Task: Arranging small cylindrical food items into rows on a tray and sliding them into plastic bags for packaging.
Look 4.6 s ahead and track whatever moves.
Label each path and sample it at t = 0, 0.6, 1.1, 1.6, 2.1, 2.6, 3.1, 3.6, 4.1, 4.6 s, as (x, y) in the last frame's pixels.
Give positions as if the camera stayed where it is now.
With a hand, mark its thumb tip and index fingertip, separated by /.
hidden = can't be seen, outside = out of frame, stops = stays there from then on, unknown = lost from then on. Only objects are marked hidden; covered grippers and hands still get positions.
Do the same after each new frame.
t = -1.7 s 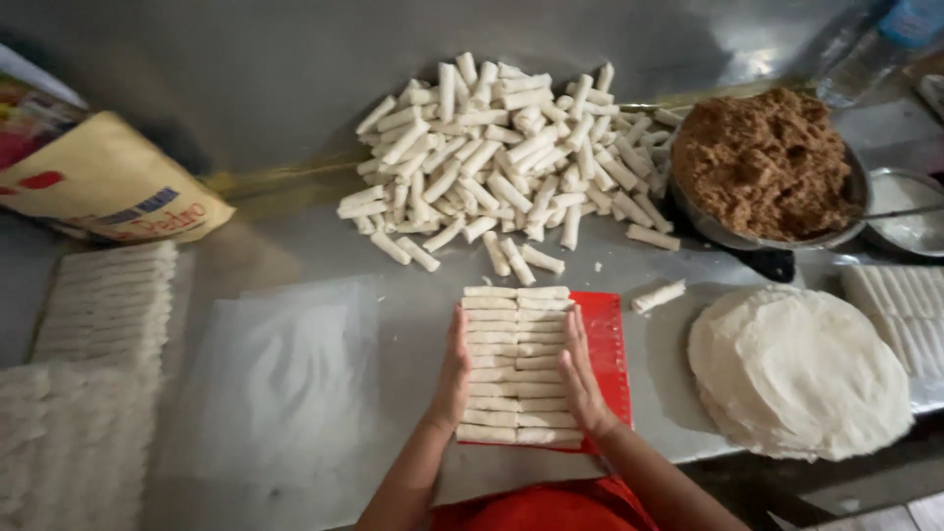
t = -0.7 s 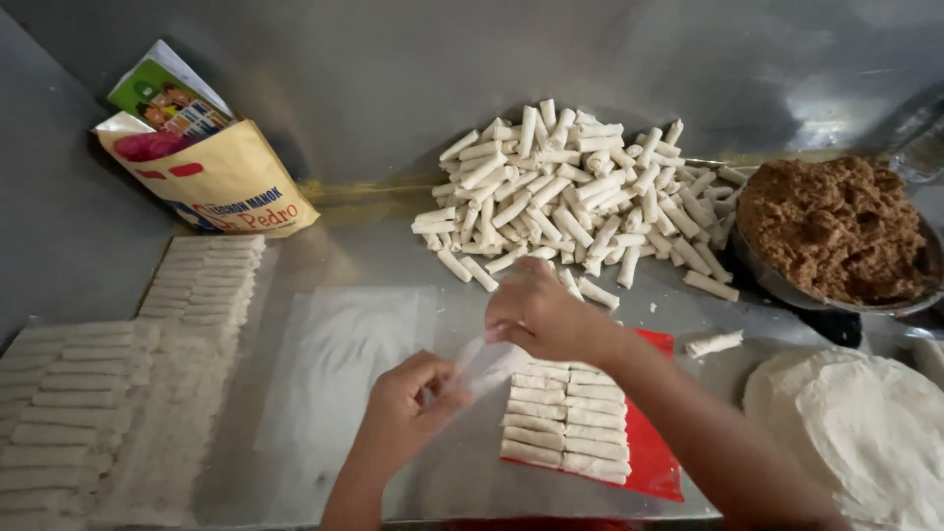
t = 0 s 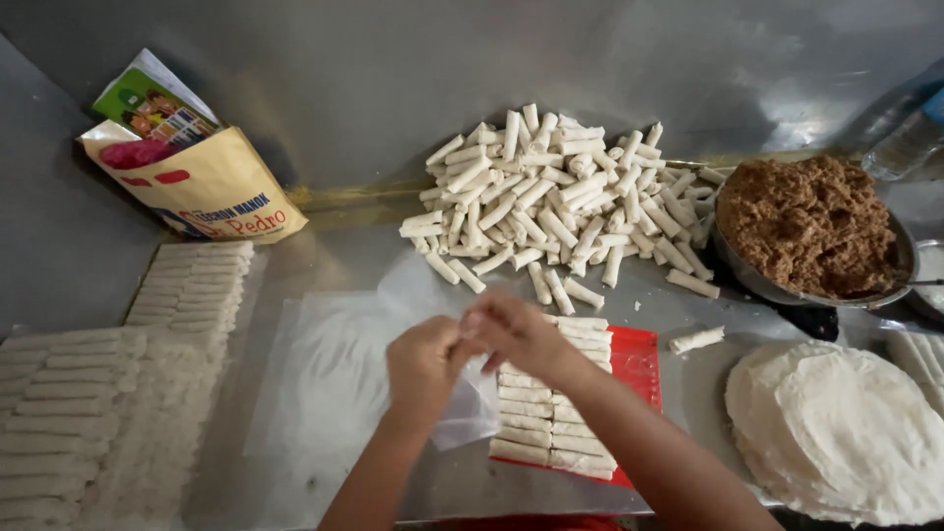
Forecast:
red plastic tray: (625, 386) (625, 386) (625, 386) (625, 386) (662, 444) (645, 497) (619, 472) stops
clear plastic bag: (445, 354) (475, 316) (523, 232) (362, 305) (440, 309) (473, 294) (531, 299) (533, 293) (537, 285) (544, 289)
batch of spring rolls in two rows: (553, 398) (553, 398) (553, 398) (553, 398) (588, 404) (612, 428) (613, 400) stops
left hand: (489, 337)/(456, 351) (475, 321)/(475, 320) (485, 290)/(528, 274) (288, 325)/(291, 284) (369, 323)/(379, 264) (408, 281)/(437, 210) (545, 335)/(555, 327) (569, 344)/(564, 324) (560, 346)/(565, 321) (570, 340)/(569, 319)
right hand: (470, 317)/(463, 316) (474, 311)/(472, 322) (550, 217)/(545, 206) (641, 328)/(639, 332) (672, 373)/(663, 376) (691, 466)/(681, 469) (619, 357)/(615, 363) (590, 355)/(592, 366) (587, 354)/(586, 363) (591, 351)/(590, 353)

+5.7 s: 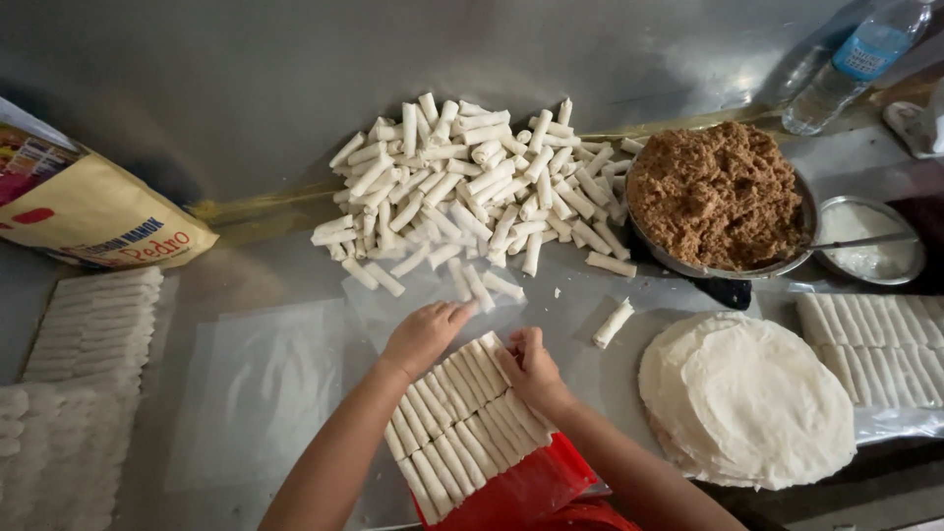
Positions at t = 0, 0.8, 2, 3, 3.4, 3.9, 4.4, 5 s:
clear plastic bag: (431, 292) (430, 308) (465, 315) (474, 309) (471, 311) (468, 313) (460, 315) (456, 321)
batch of spring rolls in two rows: (466, 425) (466, 425) (466, 425) (466, 425) (466, 425) (466, 425) (499, 390) (491, 395)
left hand: (451, 320)/(470, 306) (448, 353)/(449, 354) (400, 368)/(408, 382) (423, 371)/(437, 381) (426, 399)/(424, 390) (490, 391)/(489, 382) (578, 420)/(585, 372) (589, 421)/(581, 371)
right hand: (500, 353)/(514, 338) (508, 354)/(502, 328) (548, 347)/(547, 336) (560, 342)/(558, 329) (561, 342)/(558, 335) (558, 338)/(563, 330) (586, 325)/(555, 330) (553, 341)/(548, 330)

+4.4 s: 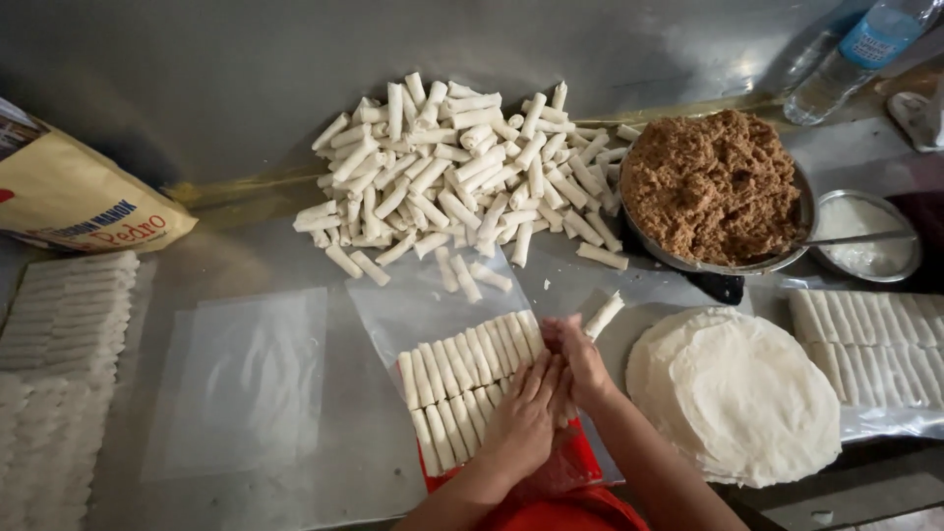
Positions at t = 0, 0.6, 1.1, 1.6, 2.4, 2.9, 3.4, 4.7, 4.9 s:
clear plastic bag: (445, 307) (441, 313) (458, 315) (476, 318) (475, 329) (470, 353) (474, 358) stops
left hand: (562, 416)/(570, 368) (573, 417)/(567, 366) (551, 409)/(559, 381) (435, 393)/(447, 385) (402, 391)/(404, 390) (410, 442)/(407, 454) (415, 443)/(412, 452) (425, 447)/(418, 456) (428, 442)/(414, 454)
right hand: (574, 319)/(542, 323) (540, 335)/(535, 323) (542, 352)/(552, 358) (560, 369)/(558, 370) (556, 368)/(555, 367) (564, 391)/(565, 395) (481, 477)/(492, 478) (475, 469)/(490, 482) (577, 453)/(581, 444)

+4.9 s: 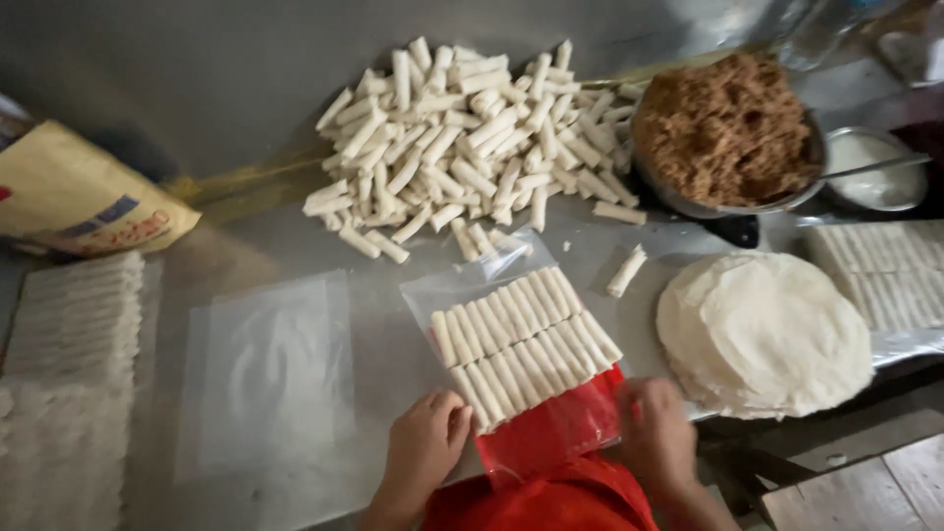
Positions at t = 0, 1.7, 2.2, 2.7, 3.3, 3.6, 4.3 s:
red plastic tray: (546, 416) (552, 386) (568, 403) (572, 412) (575, 434) (567, 398) (566, 333)
clear plastic bag: (507, 324) (500, 319) (503, 374) (497, 386) (489, 372) (487, 372) (548, 364)
batch of spring rolls in two rows: (524, 344) (508, 324) (505, 374) (501, 392) (491, 372) (487, 372) (552, 369)
left hand: (468, 409)/(456, 422) (476, 392)/(475, 399) (530, 465)/(520, 467) (545, 380)/(548, 379) (598, 367)/(591, 368) (527, 419)/(524, 423) (525, 377)/(528, 330)
right hand: (615, 405)/(618, 397) (548, 449)/(529, 456) (550, 484)/(556, 503) (604, 373)/(618, 364) (613, 377)/(606, 390) (562, 428)/(561, 410) (571, 307)/(571, 322)

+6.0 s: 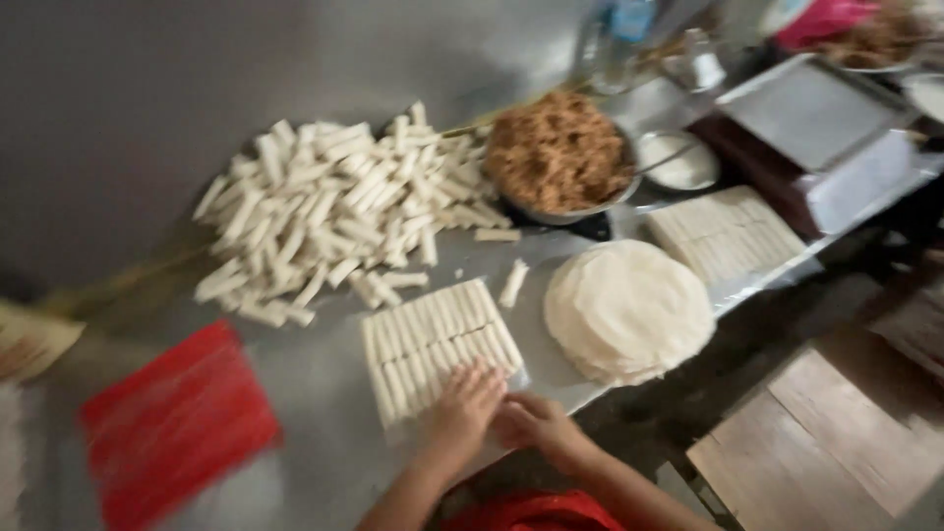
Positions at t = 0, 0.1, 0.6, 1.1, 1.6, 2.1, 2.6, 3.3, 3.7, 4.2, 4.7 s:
clear plastic bag: (440, 361) (442, 366) (445, 365) (447, 364) (440, 361) (423, 360) stops
batch of spring rolls in two rows: (440, 351) (439, 352) (440, 351) (443, 352) (435, 353) (417, 352) (411, 359) (413, 358) (415, 357) stops
left hand: (492, 413)/(510, 386) (499, 450)/(511, 427) (451, 443)/(450, 437) (400, 445)/(397, 458) (435, 468)/(431, 469) (396, 467)/(396, 480) (452, 429)/(447, 399) (487, 374)/(441, 330) (476, 372)/(438, 328) (491, 365)/(441, 322) (493, 362)/(436, 319)
right hand: (511, 399)/(497, 391) (533, 409)/(532, 401) (532, 389)/(543, 391) (454, 448)/(439, 434) (429, 427)/(404, 396) (403, 439)/(375, 407) (497, 388)/(518, 384) (502, 375)/(508, 378) (502, 369)/(512, 378) stops

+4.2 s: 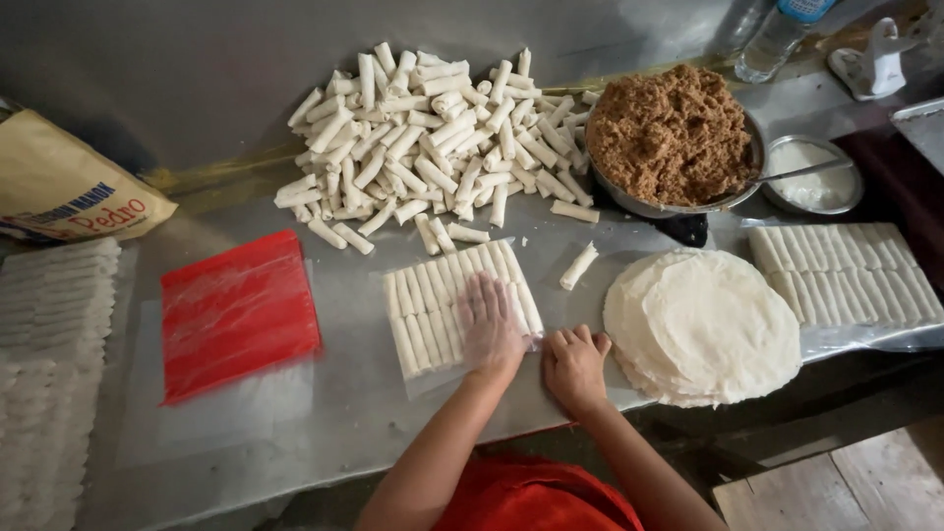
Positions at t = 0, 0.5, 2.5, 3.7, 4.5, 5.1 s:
clear plastic bag: (463, 319) (464, 316) (454, 307) (457, 324) (462, 366) (487, 361)
batch of spring rolls in two rows: (462, 307) (462, 304) (454, 307) (458, 328) (462, 366) (487, 361)
left hand: (535, 341)/(497, 284) (538, 338)/(493, 280) (357, 346)/(365, 346) (378, 287)/(372, 292) (387, 364)/(377, 362) (450, 335)/(448, 346)
right hand: (546, 345)/(552, 355) (550, 347)/(555, 353) (564, 285)/(552, 288) (509, 247)/(514, 254) (545, 303)/(546, 320) (516, 332)/(524, 327)

